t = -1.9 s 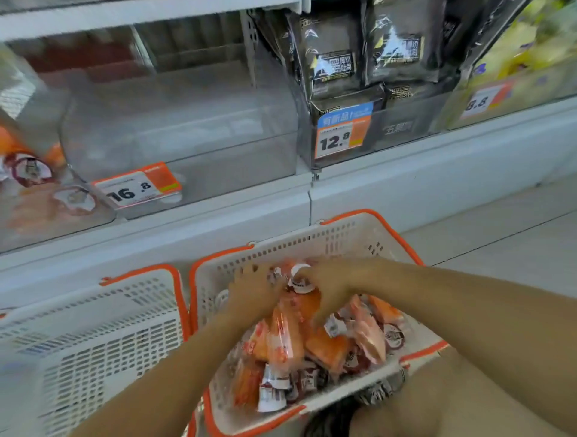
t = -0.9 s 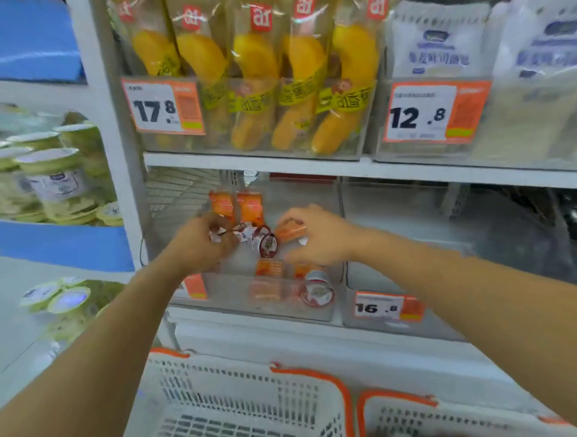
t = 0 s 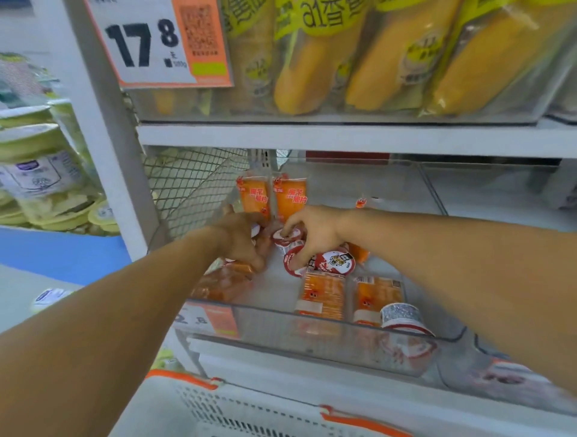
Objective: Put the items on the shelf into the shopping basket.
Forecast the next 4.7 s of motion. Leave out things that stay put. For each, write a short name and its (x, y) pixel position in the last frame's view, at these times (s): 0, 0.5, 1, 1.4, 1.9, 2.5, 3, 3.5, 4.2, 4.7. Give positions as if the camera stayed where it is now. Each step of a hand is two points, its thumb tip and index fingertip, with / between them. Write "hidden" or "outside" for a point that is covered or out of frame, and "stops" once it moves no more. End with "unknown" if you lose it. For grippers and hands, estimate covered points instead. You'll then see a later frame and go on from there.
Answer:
bunch of small cups with an orange packet: (288, 248) (289, 243) (276, 220) (294, 264) outside outside hidden hidden hidden hidden
stack of orange snack packets: (322, 297) (322, 297) (322, 297) (322, 297) (322, 297) (322, 297) (322, 297) (322, 297) (290, 282) (293, 290)
orange snack packet: (359, 248) (359, 248) (359, 248) (359, 248) (359, 248) (359, 248) (359, 248) (369, 246) (356, 246) (365, 281)
left hand: (262, 266)/(267, 224) (272, 259)/(274, 225) (263, 214)/(268, 193) (281, 259)/(279, 196) unknown
right hand: (290, 268)/(281, 230) (277, 268)/(286, 208) (273, 234)/(279, 197) (299, 293)/(310, 223) outside outside outside/(572, 370) (384, 300)/(345, 218) (351, 240)/(353, 212) (397, 319)/(361, 281)

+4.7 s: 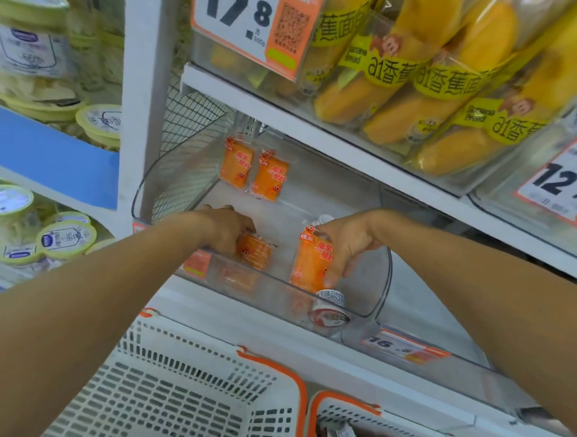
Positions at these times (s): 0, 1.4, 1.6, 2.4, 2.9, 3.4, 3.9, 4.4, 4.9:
stack of orange snack packets: (252, 250) (254, 245) (253, 247) (255, 205) (371, 341) outside outside outside outside
orange snack packet: (312, 259) (288, 260) (283, 260) (295, 220) (419, 343) outside outside stops
small white cup with red lid: (330, 307) (311, 261) (318, 279) (326, 246) (503, 367) hidden hidden hidden hidden
left hand: (249, 261)/(258, 229) (259, 264)/(247, 226) (260, 262)/(244, 229) (283, 207)/(257, 142) (424, 368)/(380, 289) outside outside (388, 336)/(389, 338) (278, 210)/(250, 152)
right hand: (329, 291)/(307, 259) (286, 242)/(305, 248) (273, 256)/(308, 240) (286, 224)/(290, 215) (442, 383)/(415, 302) outside outside (484, 423)/(482, 395) (305, 231)/(309, 190)

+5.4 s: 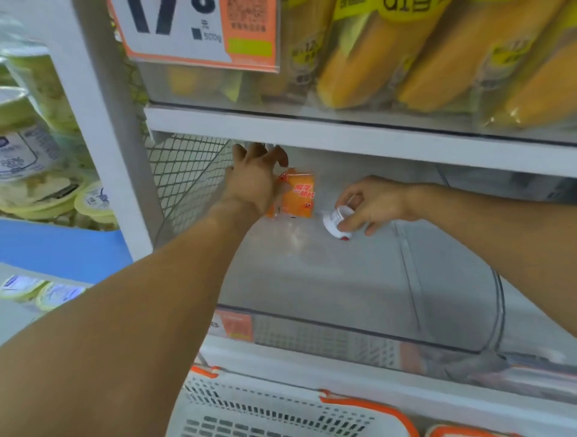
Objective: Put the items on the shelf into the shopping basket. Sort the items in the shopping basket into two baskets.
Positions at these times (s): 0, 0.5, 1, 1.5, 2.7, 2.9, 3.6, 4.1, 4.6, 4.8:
pair of orange snack packets: (290, 195) (309, 235) outside outside hidden hidden hidden hidden hidden hidden
small white cup with red lid: (339, 222) (350, 226) outside outside outside stops
left hand: (287, 185)/(282, 162) (331, 225)/(315, 207) outside outside outside outside outside outside outside outside
right hand: (341, 231)/(339, 215) (333, 243)/(338, 188) outside outside outside outside outside outside outside outside

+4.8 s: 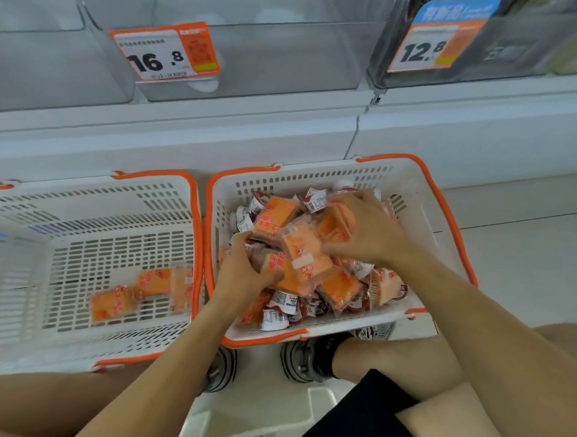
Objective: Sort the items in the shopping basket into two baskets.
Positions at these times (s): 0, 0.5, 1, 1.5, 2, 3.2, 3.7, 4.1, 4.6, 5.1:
handful of orange snack packets: (305, 250) (302, 254) (248, 235) (137, 273) (144, 299) stops
orange snack packet: (225, 268) (225, 268) hidden hidden hidden (236, 292) (223, 267) (143, 237) (88, 281) (88, 281)
orange snack packet: hidden hidden hidden (288, 255) (294, 259) (309, 251) (261, 270) (205, 229) (174, 255) (174, 255)
few orange snack packets: hidden hidden hidden hidden (337, 284) (337, 284) (337, 284) (337, 284) (337, 284) (323, 273)
left hand: (284, 271)/(257, 230) (301, 249)/(276, 245) (244, 223)/(222, 219) (133, 253)/(106, 247) (258, 250)/(249, 229) (245, 280)/(237, 269) (214, 276)/(205, 254) (72, 233)/(89, 226) (148, 245)/(156, 241) (263, 300)/(262, 266)
right hand: (320, 248)/(329, 197) (317, 264)/(315, 225) (268, 255)/(270, 208) (167, 304)/(161, 271) (300, 280)/(303, 236) (322, 262)/(300, 214) (270, 285)/(246, 243) (189, 241)/(208, 209) (250, 246)/(254, 235) (321, 304)/(320, 238)

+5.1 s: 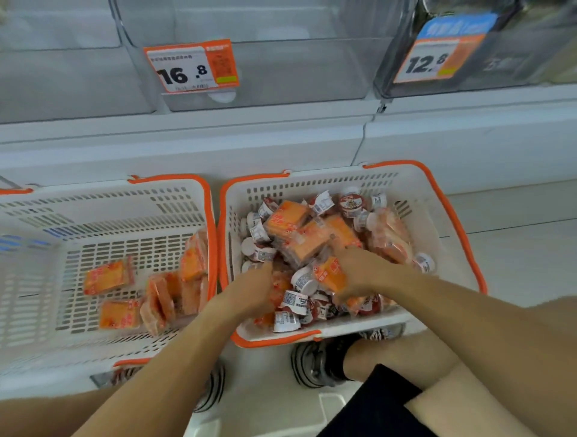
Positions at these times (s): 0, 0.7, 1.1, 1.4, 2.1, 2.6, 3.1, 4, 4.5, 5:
orange snack packet: (287, 219) (291, 221) (292, 222) (255, 223) (153, 287) stops
few orange snack packets: (334, 275) (326, 247) (315, 257) (328, 231) (167, 315) stops
orange snack packet: hidden hidden hidden hidden (325, 232) (335, 233) (321, 243) (283, 270) (285, 259) (322, 237)
pair of orange snack packets: (273, 293) (273, 293) (273, 293) (273, 293) (273, 293) (276, 286) (279, 279) (252, 277) (249, 277) (282, 267)
left hand: (276, 302)/(273, 269) (288, 195)/(280, 204) (289, 215)/(281, 218) (249, 215)/(251, 213) (149, 215)/(138, 214) (293, 280)/(282, 263) (284, 287)/(274, 265) (254, 255)/(250, 234) (250, 244)/(247, 228) (294, 294)/(278, 247)
right hand: (333, 305)/(330, 241) (327, 244)/(332, 237) (316, 248)/(314, 235) (322, 227)/(321, 205) (226, 249)/(232, 241) (334, 258)/(340, 233) (324, 263)/(334, 241) (291, 281)/(281, 260) (295, 272)/(287, 253) (328, 240)/(329, 219)

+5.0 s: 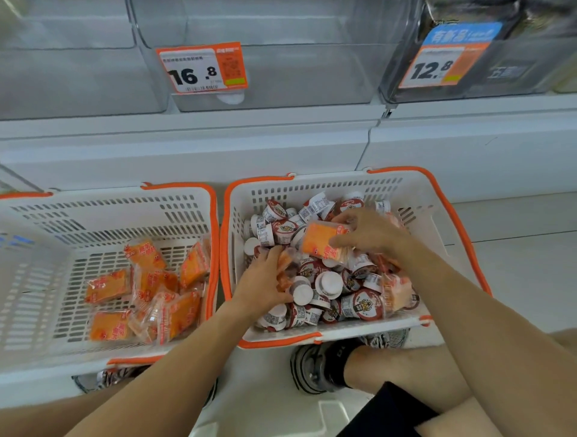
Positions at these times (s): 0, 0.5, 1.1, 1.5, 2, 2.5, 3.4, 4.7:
orange snack packet: (325, 241) (314, 227) (170, 294) (170, 294) (170, 294) (170, 294) (170, 294) hidden
pair of orange snack packets: (284, 268) (266, 244) (176, 259) (176, 259) (176, 259) (176, 259) hidden hidden
orange snack packet: (395, 293) (395, 293) (395, 293) (395, 293) (409, 296) (366, 261) (131, 220) (180, 252)
pair of orange snack packets: (391, 238) (391, 238) (391, 238) (391, 238) (402, 242) (393, 225) (226, 245) (200, 248)
orange snack packet: hidden hidden hidden hidden hidden (398, 260) (398, 260) (389, 245)
left hand: (295, 297)/(281, 249) (266, 242)/(249, 223) (179, 235)/(163, 215) (334, 269)/(330, 258) (407, 292)/(383, 280) (357, 254)/(354, 247) (152, 214)/(135, 206) (400, 259)/(386, 228)
right hand: (330, 243)/(332, 222) (323, 234)/(326, 219) (256, 257)/(252, 247) (390, 296)/(382, 255) (396, 286)/(393, 260) (391, 244)/(401, 213) (203, 246)/(209, 241) (389, 250)/(388, 255)

